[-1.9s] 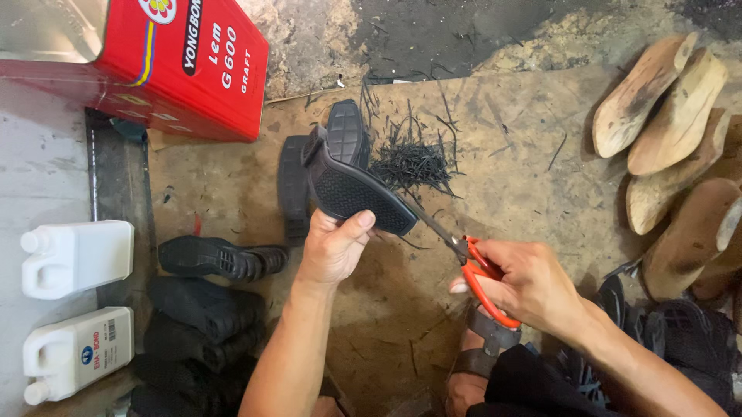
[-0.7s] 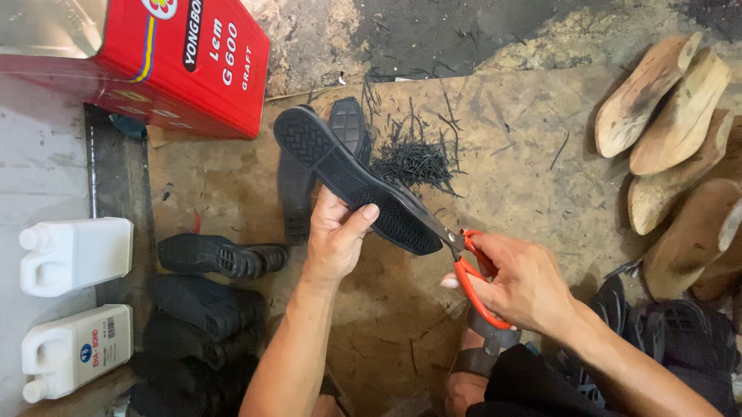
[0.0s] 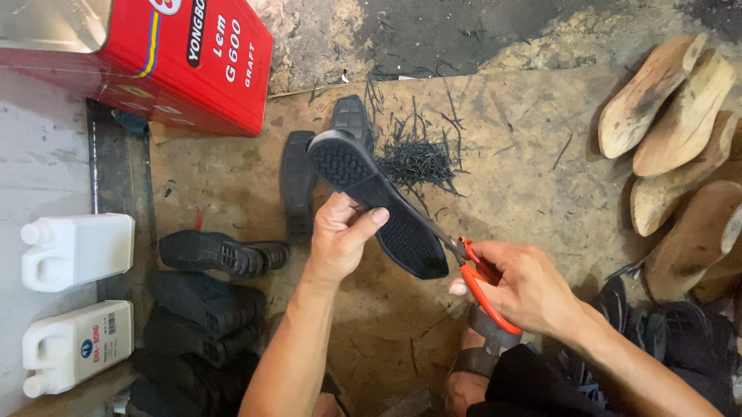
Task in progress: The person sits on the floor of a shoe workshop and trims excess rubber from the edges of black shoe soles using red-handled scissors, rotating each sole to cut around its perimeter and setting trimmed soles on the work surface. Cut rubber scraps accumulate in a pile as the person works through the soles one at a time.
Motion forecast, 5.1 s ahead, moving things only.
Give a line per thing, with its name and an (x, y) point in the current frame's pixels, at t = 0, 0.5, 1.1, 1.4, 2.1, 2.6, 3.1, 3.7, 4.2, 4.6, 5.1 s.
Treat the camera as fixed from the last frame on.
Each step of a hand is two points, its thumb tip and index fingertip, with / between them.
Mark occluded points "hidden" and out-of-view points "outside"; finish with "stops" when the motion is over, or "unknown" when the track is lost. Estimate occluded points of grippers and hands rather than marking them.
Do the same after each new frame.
black rubber shoe sole: (378, 204) (384, 212) (413, 226) (415, 231) (427, 242) (430, 246) (426, 241) (426, 232) (392, 230) (387, 224) (397, 233)
left hand: (383, 216)/(382, 195) (386, 214)/(384, 188) (409, 228)/(413, 205) (414, 230)/(419, 214) (426, 242)/(434, 227) (430, 245)/(439, 226) (392, 215)/(395, 189) (408, 227)/(419, 204) (382, 228)/(395, 199) (373, 226)/(385, 194) (385, 237)/(397, 209)
right hand: (452, 288)/(470, 266) (450, 295)/(460, 288) (455, 284)/(449, 260) (453, 285)/(452, 260) (456, 279)/(449, 258) (464, 272)/(458, 262) (450, 290)/(457, 287) (449, 277)/(473, 238) (457, 296)/(477, 262) (463, 299)/(496, 281) (459, 296)/(482, 257)

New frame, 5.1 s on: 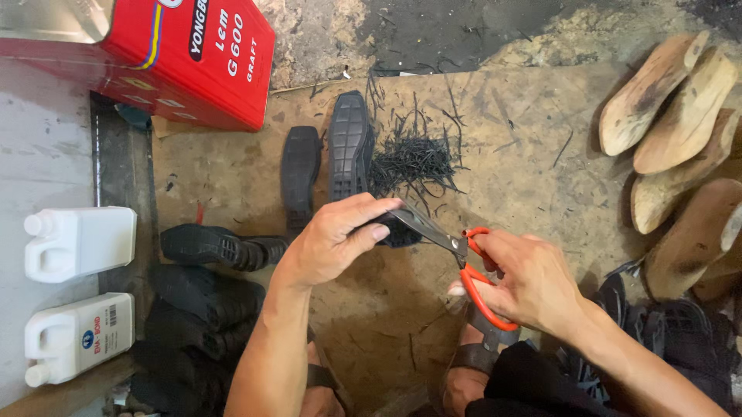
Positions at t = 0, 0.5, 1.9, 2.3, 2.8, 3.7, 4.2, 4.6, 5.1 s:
red-handled scissors: (459, 247) (468, 255) (472, 224) (481, 224) (481, 223) (468, 227) (468, 228) (466, 235) (456, 238)
black rubber shoe sole: (397, 227) (381, 236) (390, 261) (379, 277) (360, 286) (290, 176) (296, 186) stops
black rubber shoe sole: (348, 146) (348, 146) (348, 146) (348, 146) (348, 146) (348, 146) (348, 146) (342, 143) (324, 171)
left hand: (385, 232)/(397, 204) (368, 238)/(376, 212) (375, 194)/(418, 206) (375, 200)/(417, 222) (376, 204)/(412, 215) (319, 212)/(295, 188) (338, 187)/(313, 173) (339, 180)/(326, 172) (351, 189)/(351, 169)
right hand: (457, 291)/(481, 253) (465, 293)/(497, 271) (466, 260)/(496, 227) (485, 261)/(506, 228) (493, 259)/(508, 224) (474, 256)/(504, 245) (473, 253)/(495, 238) (467, 263)/(499, 252) (449, 273)/(471, 248)

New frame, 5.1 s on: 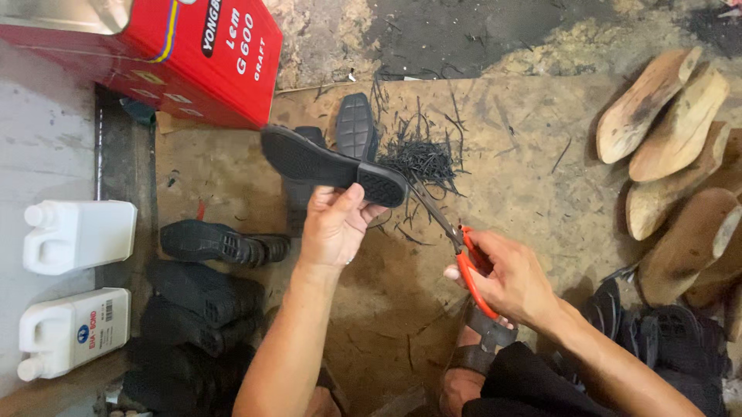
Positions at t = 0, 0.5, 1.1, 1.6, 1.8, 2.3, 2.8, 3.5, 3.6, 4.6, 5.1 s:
red-handled scissors: (457, 240) (456, 238) (460, 259) (457, 255) (451, 256) (450, 260) (453, 255) (462, 255) (464, 256) (460, 246) (459, 240)
black rubber shoe sole: (333, 167) (370, 184) (343, 170) (382, 185) (364, 186) (374, 192) (373, 193) (401, 209) (402, 207) (405, 216) (415, 226)
left hand: (355, 188)/(356, 168) (380, 206)/(383, 189) (365, 211)/(370, 192) (386, 221)/(393, 197) (381, 210)/(380, 191) (393, 217)/(389, 196) (386, 215)/(383, 198) (411, 233)/(414, 210) (412, 231)/(413, 209) (390, 215)/(389, 182) (404, 229)/(408, 199)
right hand: (449, 274)/(471, 250) (445, 273)/(478, 257) (458, 297)/(483, 279) (448, 287)/(465, 268) (444, 289)/(462, 270) (444, 291)/(460, 273) (444, 287)/(458, 264) (454, 280)/(464, 270) (453, 284)/(457, 267) (452, 281)/(474, 260) (451, 277)/(478, 246)

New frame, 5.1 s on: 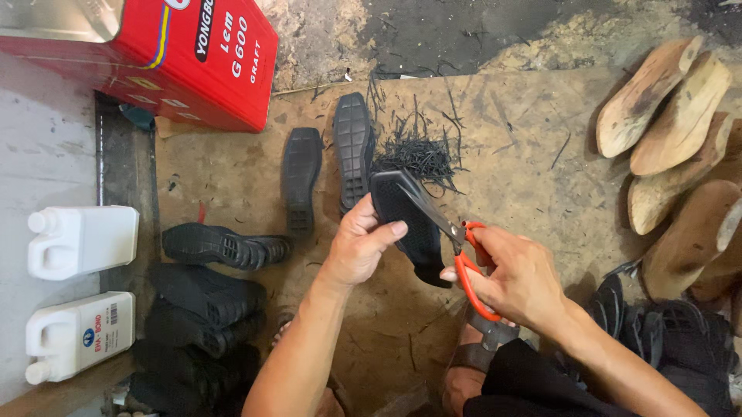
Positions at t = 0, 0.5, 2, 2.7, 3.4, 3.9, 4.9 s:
red-handled scissors: (457, 237) (460, 239) (473, 246) (509, 211) (460, 234) (459, 240) (463, 247)
black rubber shoe sole: (409, 225) (409, 224) (401, 242) (445, 218) (375, 187) (353, 178) (352, 182)
left hand: (402, 228)/(405, 197) (397, 223)/(409, 210) (395, 247)/(411, 226) (421, 242)/(446, 222) (382, 210)/(382, 189) (370, 207)/(375, 185) (364, 210)/(367, 184)
right hand: (449, 275)/(476, 243) (452, 275)/(478, 255) (464, 279)/(479, 255) (475, 258)/(483, 230) (446, 268)/(463, 229) (448, 280)/(473, 246) (456, 287)/(478, 265)

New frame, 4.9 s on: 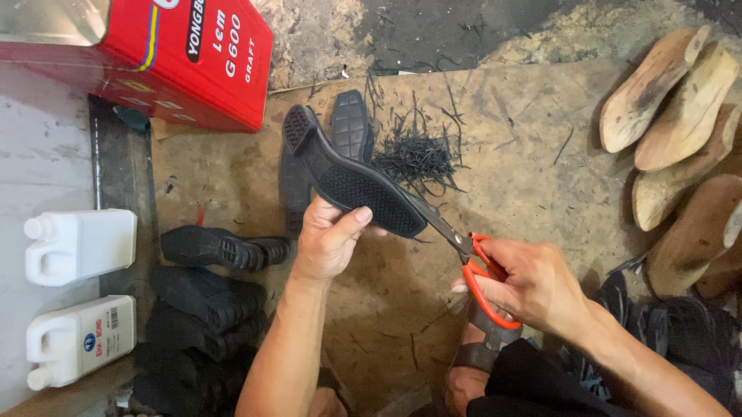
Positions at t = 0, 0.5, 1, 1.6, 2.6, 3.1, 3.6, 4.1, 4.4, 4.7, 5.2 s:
red-handled scissors: (465, 247) (468, 248) (456, 245) (458, 253) (455, 260) (454, 263) (461, 245) (465, 241) (463, 257) (457, 249) (456, 239)
black rubber shoe sole: (351, 183) (359, 182) (364, 187) (368, 198) (391, 221) (388, 220) (427, 244) (418, 228) (412, 228) (401, 218) (412, 225)
left hand: (364, 211)/(367, 184) (373, 226)/(369, 180) (379, 212)/(371, 167) (365, 208)/(366, 181) (395, 217)/(396, 193) (387, 213)/(391, 190) (424, 234)/(432, 215) (412, 225)/(414, 202) (363, 191)/(372, 175) (358, 191)/(369, 172) (382, 207)/(392, 181)
right hand: (458, 288)/(480, 265) (462, 287)/(483, 265) (451, 289)/(466, 241) (455, 292)/(474, 269) (448, 293)/(454, 276) (450, 297)/(450, 271) (455, 265)/(455, 254) (468, 277)/(456, 268) (449, 284)/(460, 272) (451, 287)/(462, 257) (446, 274)/(462, 246)

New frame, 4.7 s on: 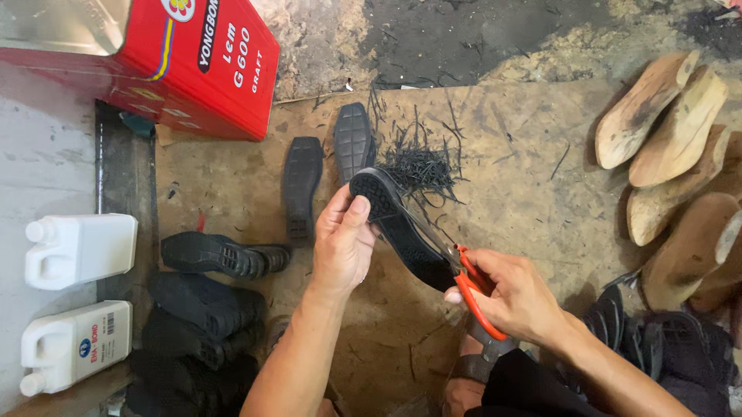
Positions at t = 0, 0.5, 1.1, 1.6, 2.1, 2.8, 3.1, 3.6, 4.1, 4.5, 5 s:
red-handled scissors: (456, 259) (455, 250) (465, 264) (458, 252) (454, 240) (460, 246) (469, 243) (472, 243) (478, 235) (470, 237) (468, 238)
black rubber shoe sole: (401, 228) (412, 235) (384, 233) (370, 252) (381, 275) (376, 282) (371, 285) (373, 287) (329, 200) (302, 179) (302, 184)
left hand: (359, 200)/(371, 182) (383, 216)/(393, 192) (377, 234)/(389, 208) (363, 216)/(373, 178) (359, 198)/(412, 202) (370, 201)/(411, 232) (371, 204)/(412, 234) (374, 205)/(418, 238) (278, 184)/(287, 160) (312, 230)/(287, 208) (311, 223)/(285, 206)
right hand: (450, 297)/(460, 268) (445, 284)/(461, 256) (461, 302)/(490, 281) (453, 288)/(470, 259) (451, 274)/(475, 243) (463, 281)/(483, 247) (478, 280)/(494, 243) (481, 282)/(495, 241) (481, 268)/(509, 248) (476, 271)/(496, 248) (473, 269)/(505, 258)

